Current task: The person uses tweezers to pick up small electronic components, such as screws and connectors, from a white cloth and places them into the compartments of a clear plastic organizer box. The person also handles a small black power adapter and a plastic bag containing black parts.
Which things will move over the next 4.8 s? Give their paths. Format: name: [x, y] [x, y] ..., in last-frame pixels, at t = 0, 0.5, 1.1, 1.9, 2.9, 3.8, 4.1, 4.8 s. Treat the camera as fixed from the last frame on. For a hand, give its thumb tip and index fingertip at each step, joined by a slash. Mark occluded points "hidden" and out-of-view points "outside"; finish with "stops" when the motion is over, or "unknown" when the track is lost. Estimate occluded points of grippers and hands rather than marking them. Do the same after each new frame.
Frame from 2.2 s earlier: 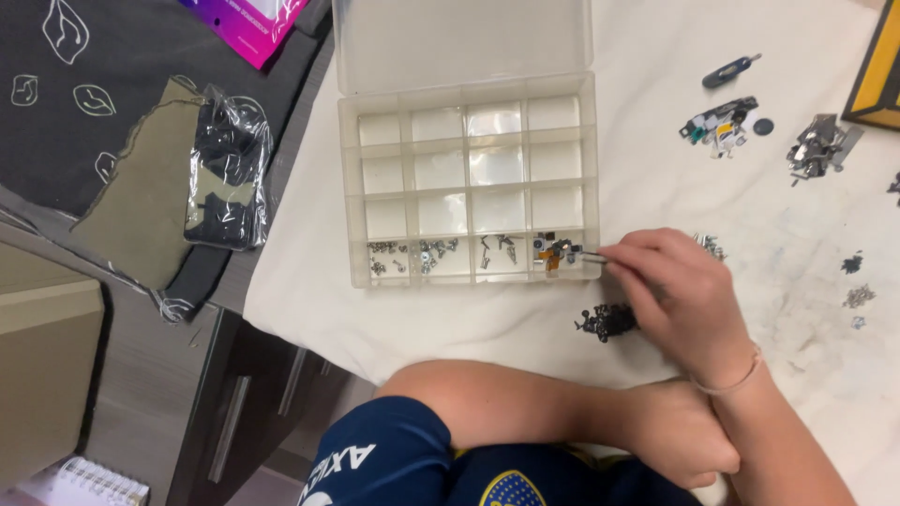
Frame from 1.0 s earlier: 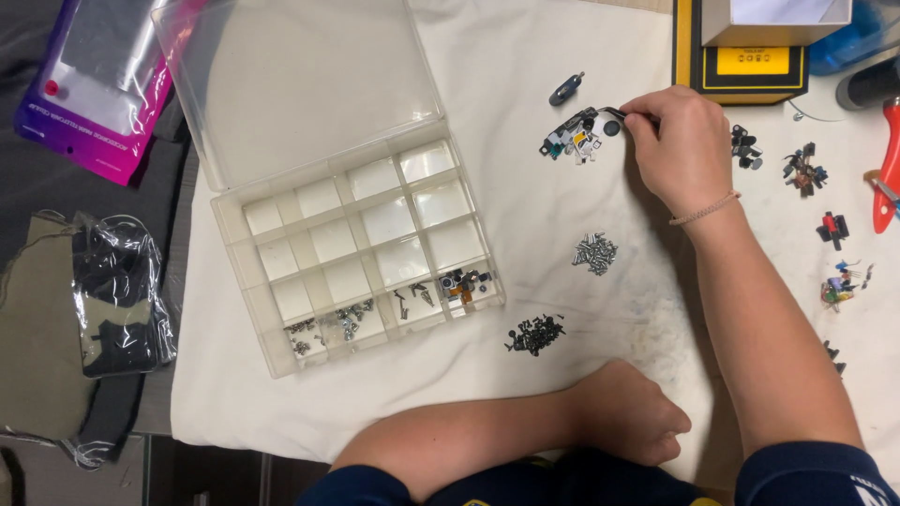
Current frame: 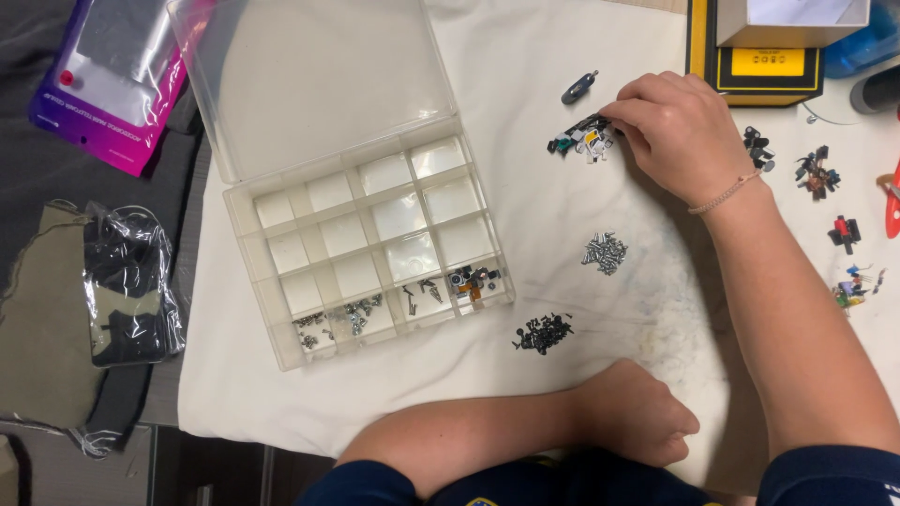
black curved tweezers: [612, 121] [619, 115] [495, 216] [597, 143] [602, 128] [603, 136] [593, 144] [533, 211]
long flat black bracket: [584, 124] [588, 118] [462, 212] [463, 241] stops
small teal square component: [562, 145] [562, 145] [562, 145] [562, 145] [562, 145] [562, 145] [562, 141] [506, 211]
left hand: [671, 436]/[655, 434] [671, 437]/[651, 433] [681, 436]/[682, 437] [679, 435]/[676, 439] [669, 435]/[652, 431] [668, 431]/[652, 429] [669, 433]/[652, 430] [674, 434]/[672, 437]
right hand: [621, 115]/[604, 116] [634, 107]/[623, 110] [512, 212]/[492, 212] [599, 144]/[577, 130] [613, 136]/[599, 125] [614, 141]/[600, 131] [605, 146]/[592, 138] [554, 209]/[536, 205]

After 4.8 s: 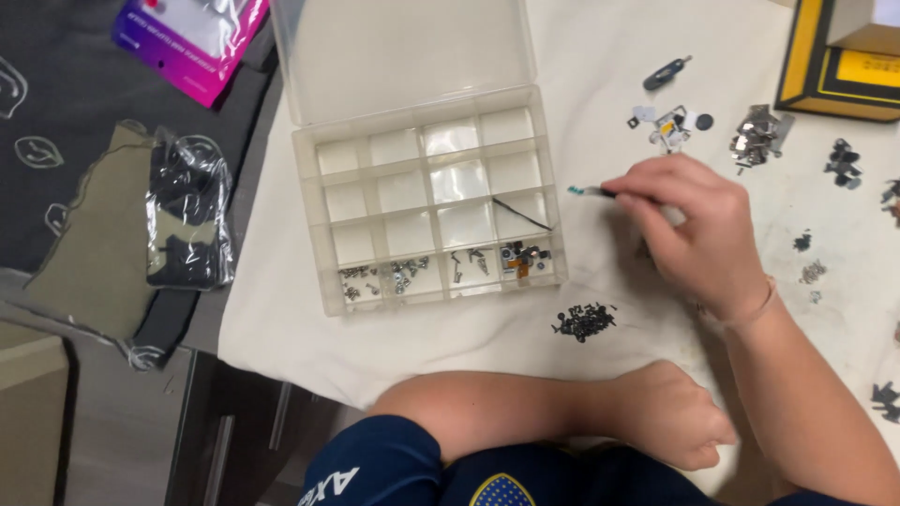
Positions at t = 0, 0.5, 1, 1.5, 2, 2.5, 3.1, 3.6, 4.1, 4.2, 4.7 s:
black curved tweezers: [605, 193] [669, 134] [654, 133] [579, 208] [671, 125] [660, 131] [578, 204] [692, 122] [674, 126] [674, 126] [661, 141]
small teal square component: [575, 190] [515, 229] stops
small black square frame: [633, 122] [633, 122] [634, 123] [524, 204] stops
small pale gray square: [638, 111] [638, 111] [638, 111] [638, 111] [638, 111] [638, 111] [553, 204] hidden hidden hidden hidden
small pale gray square: [648, 114] [648, 114] [648, 114] [648, 114] [648, 114] [648, 114] [648, 114] [648, 114] [648, 114] [646, 119] [630, 131]
left hand: [703, 442]/[699, 445] [703, 439]/[691, 441] [698, 443]/[679, 440] [714, 446]/[712, 447] [701, 440]/[684, 438] [700, 441]/[681, 437] [718, 453]/[717, 449] [702, 440]/[688, 440] [699, 443]/[681, 438] [697, 441]/[681, 437] [711, 449]/[702, 449]
right hand: [627, 194]/[609, 187] [686, 143]/[675, 128] [669, 140]/[658, 129] [603, 211]/[580, 197] [683, 132]/[671, 115] [675, 130]/[658, 121] [605, 202]/[584, 197] [703, 131]/[693, 117] [684, 132]/[672, 121] [686, 131]/[673, 121] [678, 147]/[666, 135]

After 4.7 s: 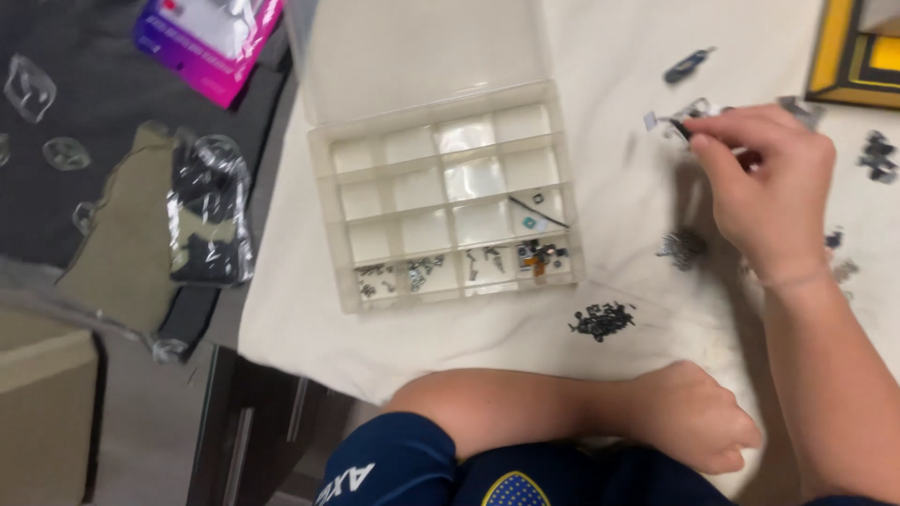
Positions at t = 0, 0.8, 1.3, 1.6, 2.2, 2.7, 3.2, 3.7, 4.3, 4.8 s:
black curved tweezers: [683, 131] [756, 119] [755, 124] [751, 127] [744, 129] [741, 130] [730, 114] [693, 159] [715, 137] [729, 143]
small pale gray square: [651, 121] [514, 213] [514, 213] hidden hidden hidden hidden hidden hidden hidden
small black disc: [731, 114] [731, 114] [731, 114] [724, 115] [722, 116] [721, 115] [718, 112] [652, 153] [526, 228] [526, 228]
left hand: [731, 448]/[722, 447] [717, 437]/[701, 434] [718, 441]/[699, 437] [720, 442]/[701, 435] [720, 442]/[699, 435] [720, 442]/[702, 436] [717, 440]/[697, 434] [727, 450]/[703, 436] [722, 442]/[707, 440] [717, 441]/[698, 435]
right hand: [702, 136]/[690, 124] [767, 126]/[757, 110] [770, 130]/[761, 115] [759, 135]/[754, 118] [747, 143]/[747, 121] [748, 132]/[743, 125] [719, 119]/[721, 104] [661, 162]/[664, 154] [713, 151]/[707, 111] [730, 153]/[718, 127]

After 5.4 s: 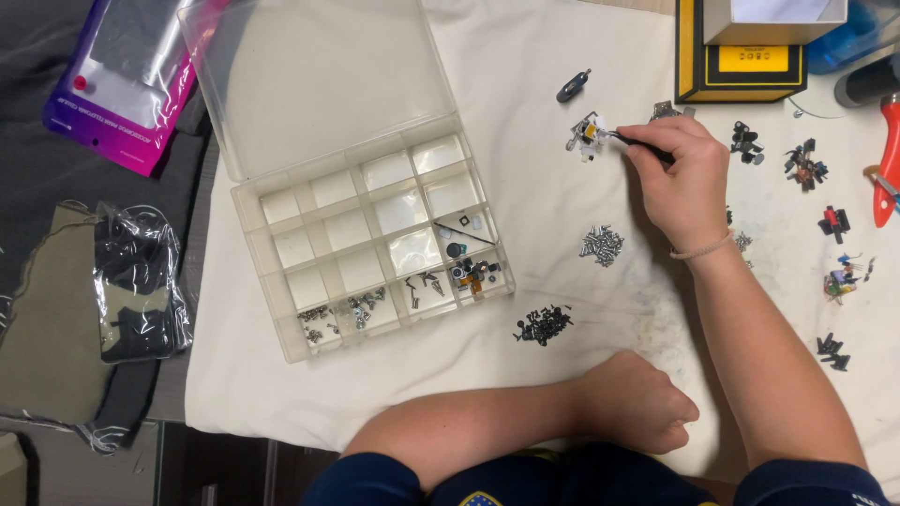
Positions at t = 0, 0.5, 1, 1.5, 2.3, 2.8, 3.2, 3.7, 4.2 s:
black curved tweezers: [633, 142] [626, 155] [631, 159] [633, 159] [625, 150] [625, 144] [621, 143] [566, 199] [617, 152]
small rectangular metal frame: hidden [597, 149] [600, 150] [606, 146] [459, 243] [459, 243] [459, 243] [459, 243] hidden
tiny black square chip: hidden hidden hidden hidden hidden [589, 138] [589, 137] [522, 190] hidden
left hand: [668, 420]/[652, 420] [668, 422]/[651, 419] [669, 420]/[651, 419] [666, 420]/[650, 419] [674, 420]/[662, 421] [671, 424]/[654, 421] [670, 422]/[652, 421] [681, 432]/[682, 429] [678, 422]/[664, 421]
right hand: [633, 145]/[622, 130] [624, 162]/[612, 141] [630, 164]/[617, 148] [631, 163]/[622, 147] [622, 153]/[610, 132] [624, 148]/[615, 128] [616, 145]/[608, 126] [556, 200]/[546, 183] [621, 163]/[611, 142]

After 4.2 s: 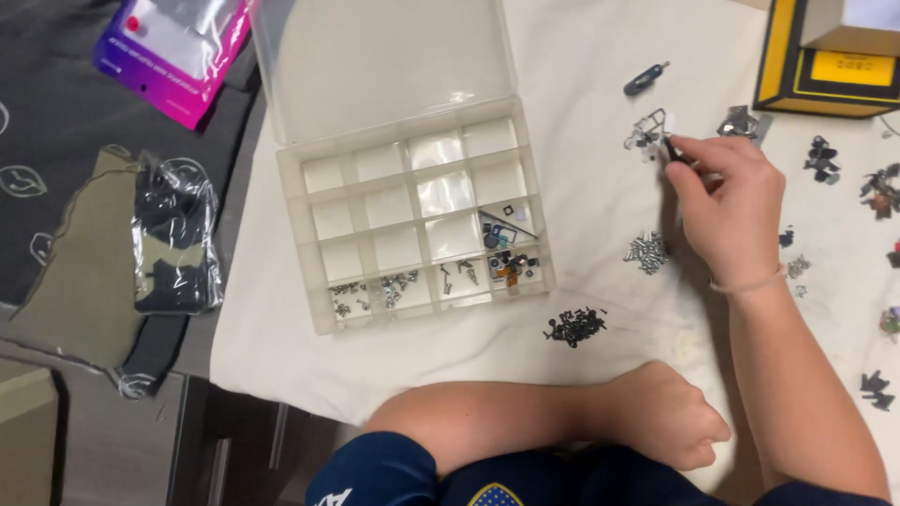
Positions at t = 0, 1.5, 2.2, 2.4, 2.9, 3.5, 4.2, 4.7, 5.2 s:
black curved tweezers: [676, 153] [689, 136] [600, 215] [682, 144] [659, 145] [661, 152] [682, 157] [664, 149] [669, 142]
small white square plate: [669, 122] [678, 115] [494, 239] stops
left hand: [699, 438]/[683, 435] [692, 441]/[672, 435] [707, 447]/[705, 444] [699, 439]/[679, 437] [693, 438]/[674, 433] [693, 441]/[674, 437] [699, 443]/[696, 447] [693, 443]/[675, 438] [695, 442]/[675, 436]
right hand: [679, 165]/[672, 141] [696, 150]/[693, 133] [605, 213]/[594, 194] [681, 154]/[680, 135] [653, 150]/[652, 137] [659, 161]/[660, 150] [673, 155]/[670, 138] [664, 149]/[655, 140] [670, 152]/[672, 137]

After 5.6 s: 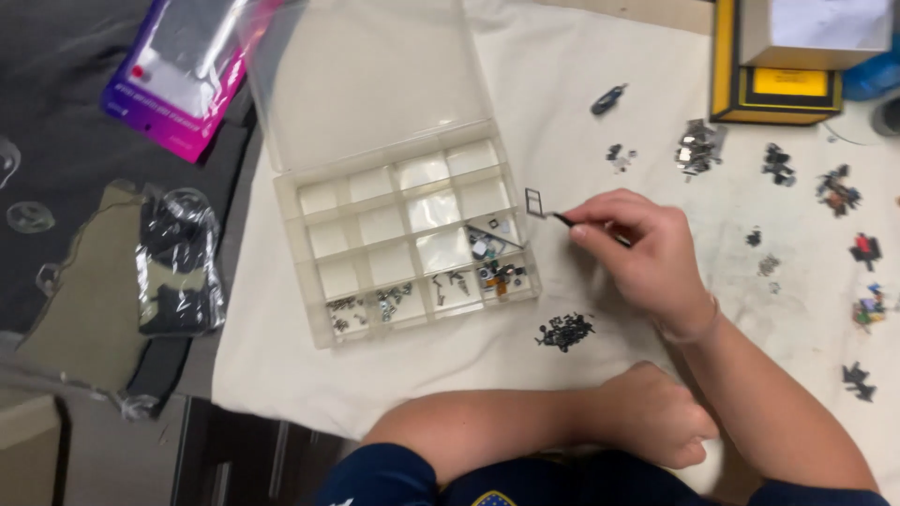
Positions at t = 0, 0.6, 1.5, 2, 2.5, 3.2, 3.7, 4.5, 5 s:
black curved tweezers: [570, 221] [653, 175] [645, 158] [531, 234] [658, 173] [650, 171] [655, 169] [527, 238] [548, 237]
SIM card tray: [534, 202] [507, 235] stops
tiny silver metal clip: hidden hidden hidden [634, 155] [634, 155] [637, 154] [644, 151] [507, 238] hidden
left hand: [692, 443]/[684, 442] [683, 437]/[665, 434] [684, 439]/[667, 435] [702, 440]/[702, 438] [688, 439]/[671, 438] [687, 442]/[672, 438] [686, 438]/[665, 434] [692, 442]/[682, 435] [695, 445]/[688, 441]
right hand: [574, 229]/[569, 219] [649, 180]/[643, 163] [647, 166]/[646, 155] [544, 237]/[529, 229] [659, 183]/[657, 164] [652, 181]/[651, 163] [656, 176]/[654, 163] [544, 243]/[527, 230] [559, 239]/[542, 223]

